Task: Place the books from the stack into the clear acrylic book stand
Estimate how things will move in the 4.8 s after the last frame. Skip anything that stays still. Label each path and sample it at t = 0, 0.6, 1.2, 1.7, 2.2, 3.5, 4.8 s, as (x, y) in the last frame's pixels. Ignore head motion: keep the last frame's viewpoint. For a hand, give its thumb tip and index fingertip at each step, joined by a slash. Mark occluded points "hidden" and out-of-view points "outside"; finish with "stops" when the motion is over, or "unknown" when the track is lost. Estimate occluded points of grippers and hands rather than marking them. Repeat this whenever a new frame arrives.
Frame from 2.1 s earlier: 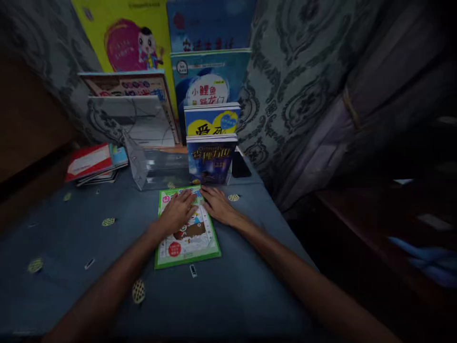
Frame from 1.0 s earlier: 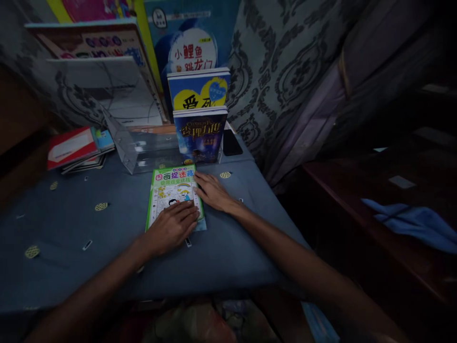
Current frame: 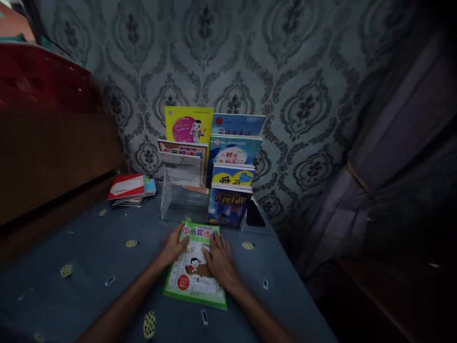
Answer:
green picture book: (197, 263) (195, 261) (187, 244) (176, 194) (183, 140) (187, 157) (188, 157)
right hand: (205, 249)/(210, 234) (203, 243)/(208, 231) (203, 247)/(198, 246) (189, 203)/(187, 207) (203, 151)/(200, 151) (201, 163)/(202, 152) (196, 172)/(201, 156)

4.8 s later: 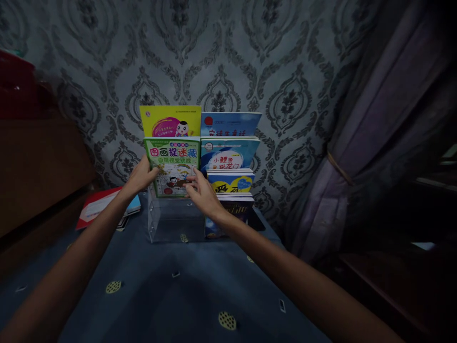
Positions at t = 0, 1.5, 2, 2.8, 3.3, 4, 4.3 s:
red picture book: (100, 206) (100, 206) (102, 206) (100, 219) (106, 266) (179, 327) (210, 323)
right hand: (186, 185)/(189, 164) (190, 191)/(191, 167) (195, 278)/(184, 271) (197, 283)/(189, 280) (197, 286)/(188, 282) (204, 285)/(193, 281) (204, 299)/(191, 287)

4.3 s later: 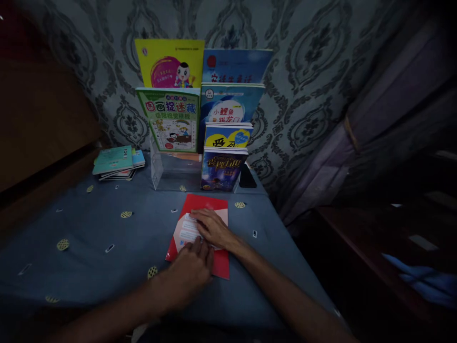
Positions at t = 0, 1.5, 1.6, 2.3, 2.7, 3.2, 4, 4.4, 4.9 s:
red picture book: (199, 234) (206, 227) (207, 227) (207, 226) (206, 227) (206, 228) (206, 228) (206, 227) (202, 228)
left hand: (210, 271)/(213, 250) (202, 211)/(197, 197) (202, 211)/(197, 198) (202, 209)/(201, 198) (213, 207)/(218, 199) (214, 209)/(222, 199) (222, 209)/(226, 199) (214, 211)/(215, 198) (194, 208)/(193, 196)
right hand: (196, 223)/(188, 217) (223, 202)/(219, 197) (223, 203)/(219, 197) (224, 204)/(218, 196) (227, 205)/(220, 193) (229, 204)/(222, 191) (230, 204)/(221, 192) (226, 202)/(220, 195) (225, 201)/(219, 196)

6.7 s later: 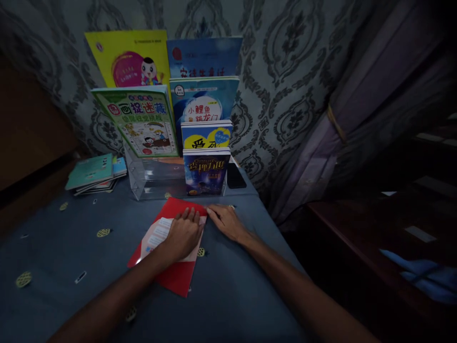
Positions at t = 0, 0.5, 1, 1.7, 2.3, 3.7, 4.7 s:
red picture book: (169, 244) (183, 233) stops
left hand: (202, 224)/(199, 216) (197, 213)/(196, 205) (200, 245)/(208, 234) (196, 210)/(199, 199) (169, 209)/(172, 201) (201, 219)/(208, 211) (200, 246)/(210, 236)
right hand: (207, 210)/(202, 215) (202, 208)/(194, 203) (201, 210)/(195, 203) (200, 212)/(197, 201) (200, 212)/(197, 201) (204, 243)/(197, 227) (211, 267)/(200, 253)

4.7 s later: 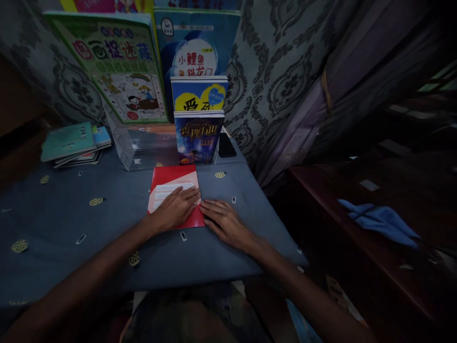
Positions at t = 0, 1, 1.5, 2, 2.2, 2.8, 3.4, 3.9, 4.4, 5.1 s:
red picture book: (176, 196) (174, 198) (174, 197) (174, 197) (174, 197) (176, 198) (179, 201) (182, 265) (179, 278) (179, 201)
left hand: (195, 206)/(203, 198) (162, 197)/(167, 182) (154, 213)/(160, 194) (161, 251)/(173, 226) (190, 253)/(200, 226) (164, 207)/(167, 191) (164, 208)/(166, 192) (164, 287)/(169, 245) (140, 330)/(159, 263) (135, 208)/(154, 205)
right hand: (205, 221)/(195, 211) (211, 234)/(195, 223) (210, 234)/(197, 225) (208, 236)/(196, 225) (210, 235)/(197, 220) (184, 215)/(178, 202) (186, 188)/(184, 176) (218, 300)/(201, 246) (215, 289)/(201, 267) (210, 202)/(209, 212)

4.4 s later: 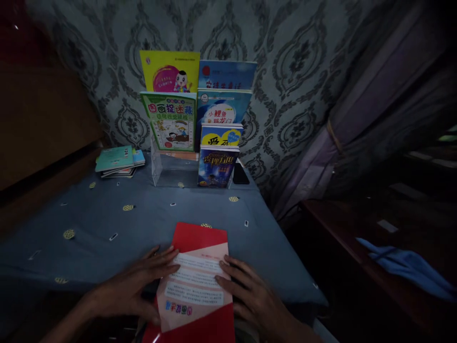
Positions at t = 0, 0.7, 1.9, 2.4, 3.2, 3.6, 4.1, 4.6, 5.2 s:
red picture book: (194, 284) (202, 211) (193, 222) stops
left hand: (157, 324)/(179, 264) (169, 211)/(179, 213) (175, 206)/(175, 204) (181, 201)/(187, 195) (203, 199)/(213, 194) (204, 203)/(215, 201) (205, 223)/(220, 222) (203, 250)/(224, 253) (172, 201)/(182, 197)
right hand: (226, 304)/(214, 278) (228, 214)/(225, 225) (212, 209)/(213, 212) (211, 208)/(207, 206) (212, 208)/(207, 205) (221, 205)/(216, 190) (219, 207)/(211, 197) (215, 207)/(209, 199) (186, 209)/(181, 210)

